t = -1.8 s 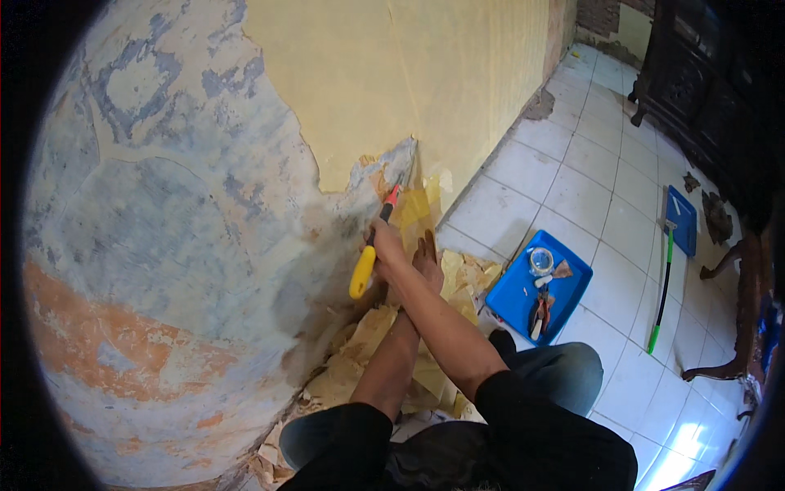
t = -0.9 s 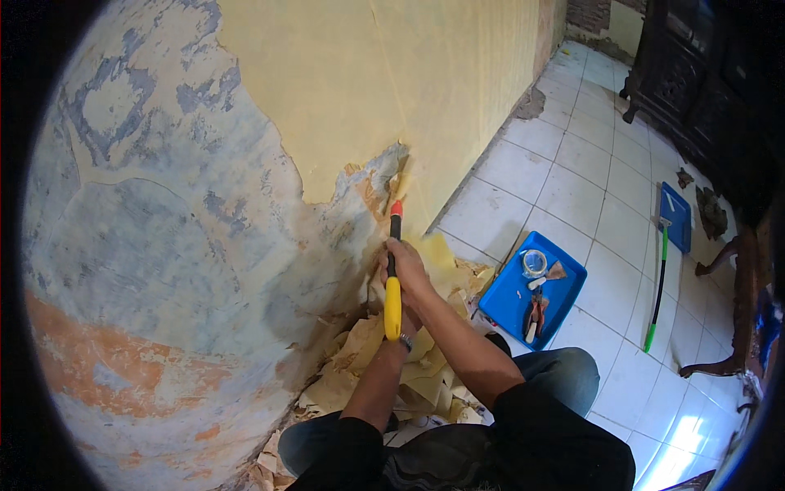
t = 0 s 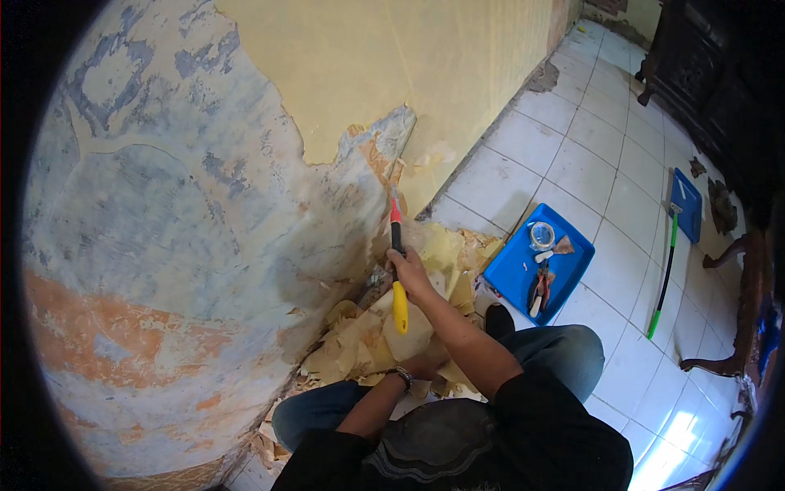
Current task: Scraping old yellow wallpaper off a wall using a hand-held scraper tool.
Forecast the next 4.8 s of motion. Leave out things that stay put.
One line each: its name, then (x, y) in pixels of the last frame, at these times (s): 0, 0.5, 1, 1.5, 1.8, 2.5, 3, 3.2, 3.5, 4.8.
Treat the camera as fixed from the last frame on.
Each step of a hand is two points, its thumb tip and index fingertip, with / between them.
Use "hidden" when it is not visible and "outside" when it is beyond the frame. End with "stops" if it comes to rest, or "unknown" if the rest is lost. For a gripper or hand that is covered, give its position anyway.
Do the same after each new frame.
scraper with red, black and yellow handle: (397, 247) (462, 290) (414, 325) (446, 260) (455, 221) (444, 210) (413, 217) (399, 218) (400, 223) (424, 91)
large yellow wallpaper sheet: (423, 301) (413, 306) (394, 329) (387, 340) (421, 344) (426, 335) (413, 328) stops
left hand: (439, 375)/(447, 360) (402, 339)/(371, 310) (384, 323)/(358, 313) (364, 333)/(356, 317) (403, 343)/(395, 326) (399, 294)/(388, 289) (324, 160)/(314, 167) (328, 149)/(332, 157) (334, 160)/(334, 160) (356, 233)/(352, 213)
right hand: (388, 250)/(389, 255) (457, 287)/(464, 290) (403, 326)/(405, 329) (459, 263)/(463, 255) (452, 230)/(456, 216) (443, 228)/(451, 207) (416, 239)/(412, 235) (405, 242)/(401, 236) (405, 243)/(401, 244) (439, 88)/(440, 86)

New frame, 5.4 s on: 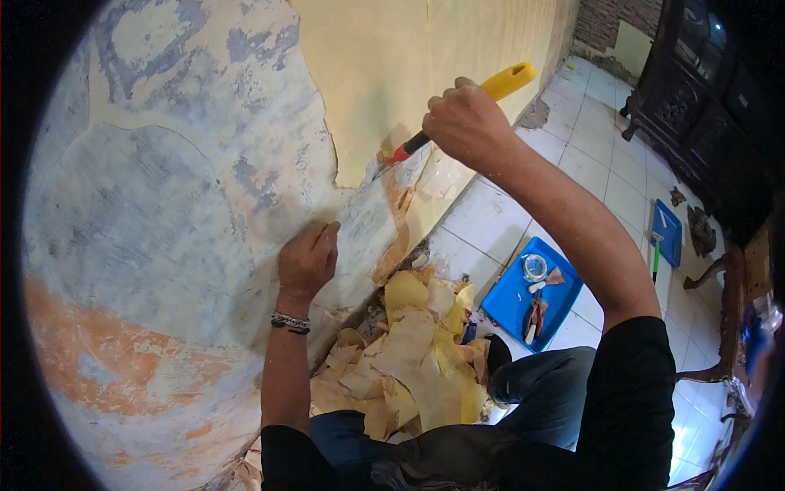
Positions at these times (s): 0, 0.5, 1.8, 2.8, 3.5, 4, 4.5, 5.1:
scraper with red, black and yellow handle: (442, 128) (446, 126) (427, 154) (419, 185) (454, 214) (460, 219) (439, 208) (418, 209)
right hand: (445, 124)/(452, 130) (449, 128)/(458, 136) (431, 153)/(438, 158) (419, 188)/(426, 190) (470, 212)/(469, 208) (486, 223)/(480, 214) (460, 209)/(460, 211) (409, 222)/(422, 211)

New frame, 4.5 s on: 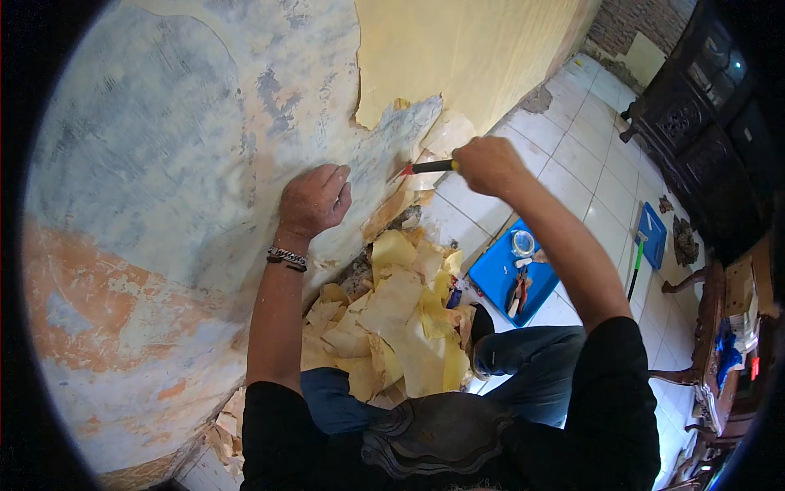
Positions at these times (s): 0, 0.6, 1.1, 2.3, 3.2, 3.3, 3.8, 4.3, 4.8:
scraper with red, black and yellow handle: (449, 164) (425, 163) (443, 193) (446, 162) (452, 197) (453, 195) (475, 187) (530, 157) (514, 150)
curled cream and yellow wallpaper strip: (424, 174) (424, 174) (424, 174) (431, 163) (447, 171) (444, 170) (432, 166) (435, 177) (438, 173)
left hand: (344, 185)/(346, 169) (332, 188)/(337, 173) (339, 187)/(342, 173) (411, 217)/(403, 206) (445, 235)/(444, 229) (445, 235)/(445, 228) (421, 231)/(418, 228) (425, 217)/(423, 221) (429, 231)/(421, 223)
right hand: (470, 168)/(469, 170) (415, 176)/(428, 166) (450, 197)/(453, 200) (460, 169)/(463, 169) (461, 200)/(460, 198) (464, 200)/(466, 201) (520, 200)/(516, 192) (556, 185)/(553, 187) (539, 180)/(539, 176)

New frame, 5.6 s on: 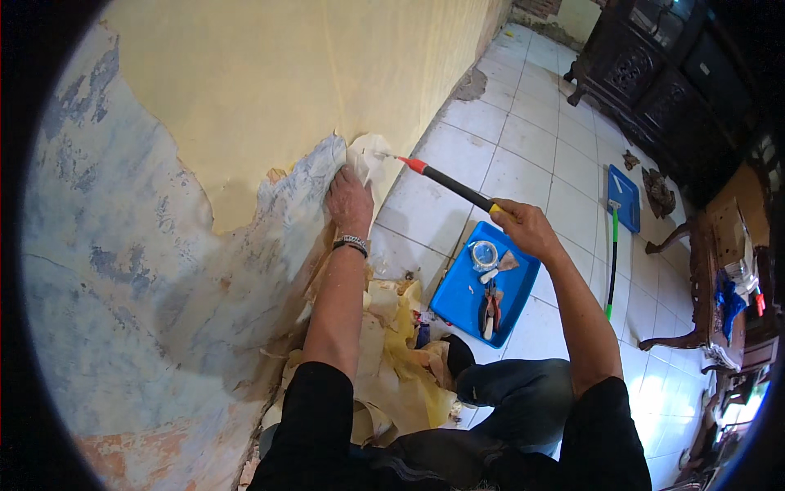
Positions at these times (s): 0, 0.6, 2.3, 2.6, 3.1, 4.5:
scraper with red, black and yellow handle: (456, 188) (462, 180) (398, 267) (384, 264) (385, 269) (360, 244)
curled cream and yellow wallpaper strip: (372, 178) (375, 209) (452, 329) stops
left hand: (367, 183)/(346, 169) (361, 187)/(362, 183) (345, 425)/(336, 392) (322, 425)/(308, 396) (328, 423)/(315, 392) (330, 422)/(315, 391)
right hand: (495, 212)/(496, 202) (498, 211)/(498, 204) (405, 288)/(404, 275) (394, 291)/(396, 274) (398, 296)/(400, 278) (355, 278)/(370, 255)

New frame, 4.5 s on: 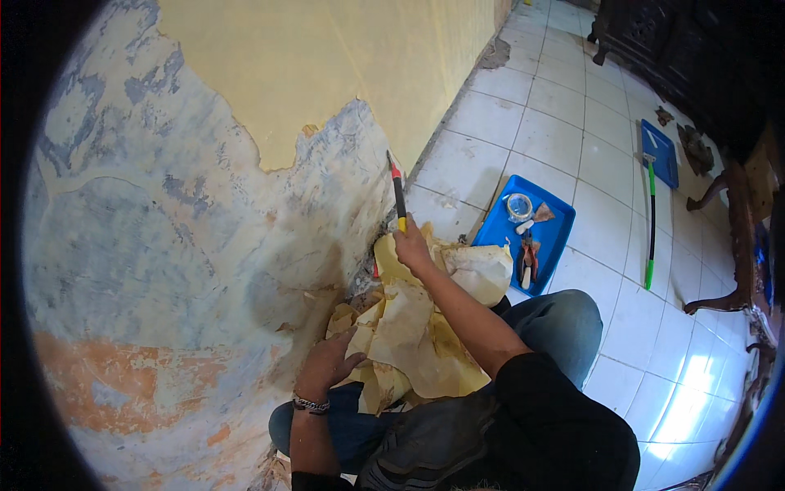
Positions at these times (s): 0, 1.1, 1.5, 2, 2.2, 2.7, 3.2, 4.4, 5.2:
scraper with red, black and yellow handle: (400, 199) (395, 183) (423, 182) (382, 192) (395, 183) (407, 178) (438, 164) (379, 187) (357, 203)
left hand: (364, 357)/(353, 328) (231, 176)/(234, 136) (248, 161)/(247, 119) (229, 169)/(228, 128) (229, 172)/(228, 130) (233, 174)/(232, 129) (237, 171)/(237, 125) (251, 178)/(239, 130) (253, 177)/(239, 130)
right hand: (397, 229)/(410, 209) (379, 220)/(399, 198) (408, 215)/(431, 195) (358, 226)/(380, 207) (373, 218)/(397, 199) (397, 214)/(415, 192) (435, 202)/(447, 180) (392, 229)/(399, 209) (367, 243)/(374, 218)

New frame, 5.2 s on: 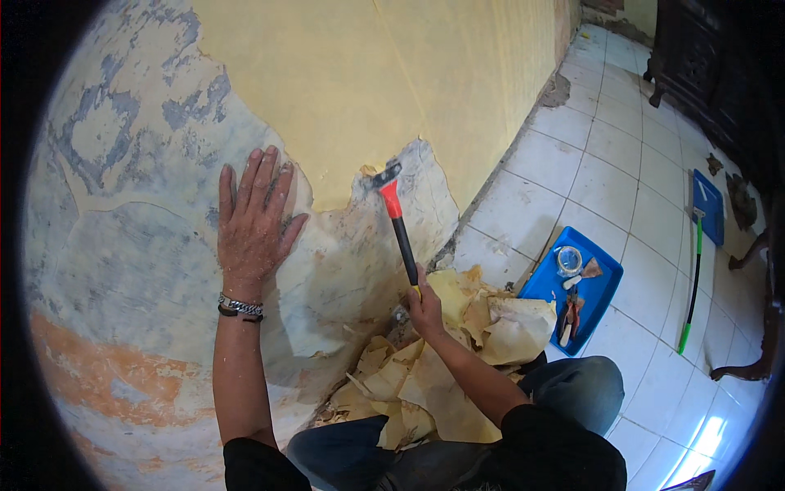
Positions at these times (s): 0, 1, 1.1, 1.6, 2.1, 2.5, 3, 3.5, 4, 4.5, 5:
scraper with red, black and yellow handle: (404, 245) (391, 245) (391, 244) (389, 236) (408, 223) (416, 215) (413, 218) (408, 217) (417, 218) (430, 211) (413, 209)
left hand: (298, 216)/(285, 167) (323, 158)/(324, 154) (324, 158)/(325, 153) (324, 152)/(325, 149) (323, 152)/(323, 149) (320, 156)/(323, 152) (356, 194)/(363, 141) (388, 169)/(393, 130) (383, 141)/(384, 135) (383, 137)/(375, 136) (377, 115)/(365, 117)
right hand: (410, 287)/(420, 263) (400, 290)/(409, 263) (400, 290)/(409, 263) (393, 282)/(406, 256) (411, 266)/(424, 239) (422, 259)/(435, 233) (420, 262)/(431, 236) (418, 264)/(427, 238) (423, 261)/(430, 239) (431, 257)/(438, 236) (426, 253)/(428, 232)

